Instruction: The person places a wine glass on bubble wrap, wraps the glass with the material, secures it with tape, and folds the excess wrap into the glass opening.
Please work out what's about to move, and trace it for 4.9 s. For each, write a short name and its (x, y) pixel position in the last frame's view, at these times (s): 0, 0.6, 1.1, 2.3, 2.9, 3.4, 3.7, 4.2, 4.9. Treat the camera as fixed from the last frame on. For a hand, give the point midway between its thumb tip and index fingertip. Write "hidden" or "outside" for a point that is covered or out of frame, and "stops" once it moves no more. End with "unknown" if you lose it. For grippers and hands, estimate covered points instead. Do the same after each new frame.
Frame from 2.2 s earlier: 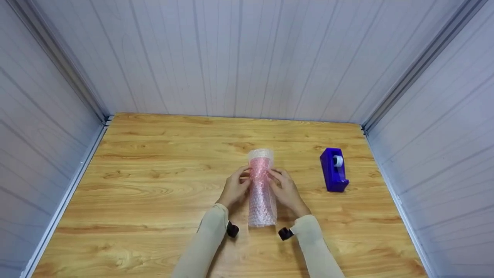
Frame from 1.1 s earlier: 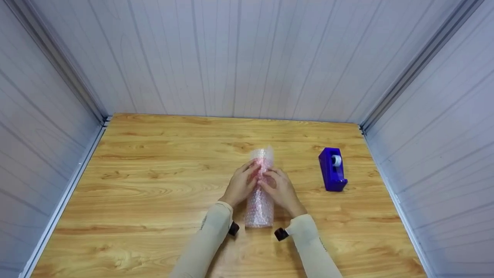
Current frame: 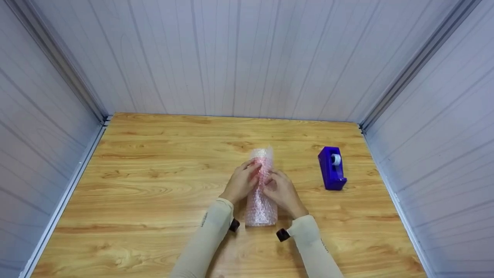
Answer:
right hand: (263, 185) (259, 184) (257, 180) (257, 181) (268, 177) (287, 172) (297, 172) (317, 171) (339, 172)

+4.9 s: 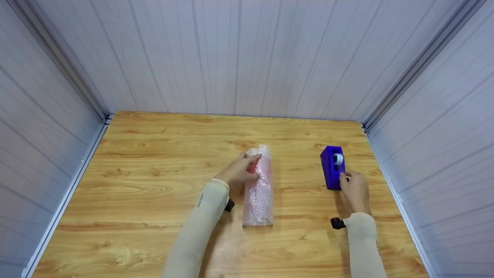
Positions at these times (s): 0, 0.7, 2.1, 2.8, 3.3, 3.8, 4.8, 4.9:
right hand: (341, 172) (343, 173) (344, 174) (345, 178) (346, 181) (347, 183) (341, 184) (340, 183)

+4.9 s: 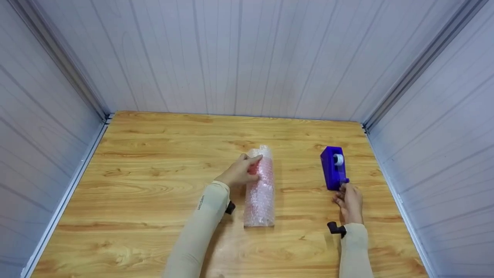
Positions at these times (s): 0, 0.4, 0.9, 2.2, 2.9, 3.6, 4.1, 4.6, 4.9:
piece of clear tape: (343, 188) (342, 188) (340, 192) (320, 180) (291, 168) (263, 164) stops
right hand: (340, 184) (339, 185) (339, 189) (317, 177) (288, 166) (262, 164) stops

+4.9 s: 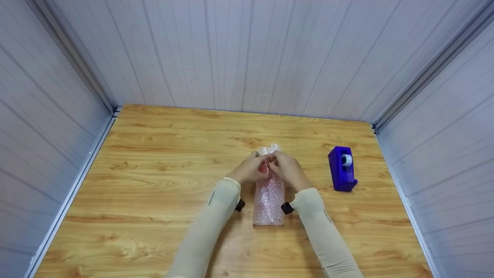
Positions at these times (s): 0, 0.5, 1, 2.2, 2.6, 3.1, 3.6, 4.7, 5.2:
red wine glass in bubble wrap: (269, 185) (269, 185) (269, 186) (270, 185) (270, 186) (272, 171) (277, 167) stops
left hand: (269, 164) (269, 164) (268, 163) (260, 160) (263, 165) (267, 150) (269, 156) stops
right hand: (267, 161) (271, 160) (272, 164) (273, 164) (275, 163) (281, 151) (284, 159) (288, 159) (288, 158)

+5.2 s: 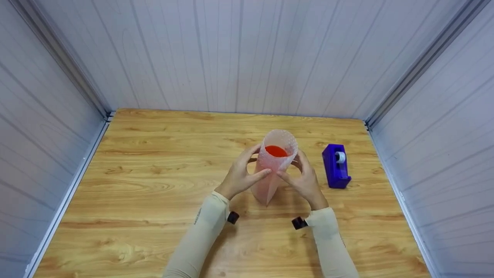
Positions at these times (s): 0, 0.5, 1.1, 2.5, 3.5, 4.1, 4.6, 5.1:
red wine glass in bubble wrap: (273, 168) (273, 169) (272, 171) (269, 176) stops
left hand: (265, 156) (266, 155) (265, 159) (263, 170) stops
right hand: (281, 157) (281, 156) (283, 160) (277, 170) (275, 174) (273, 174) (270, 175) (265, 179)

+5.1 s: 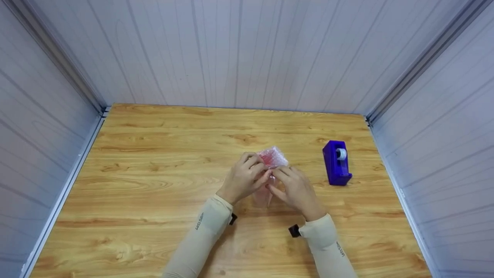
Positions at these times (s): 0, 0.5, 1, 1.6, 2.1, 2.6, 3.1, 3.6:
right hand: (265, 177) (265, 178) (274, 168) (264, 174) stops

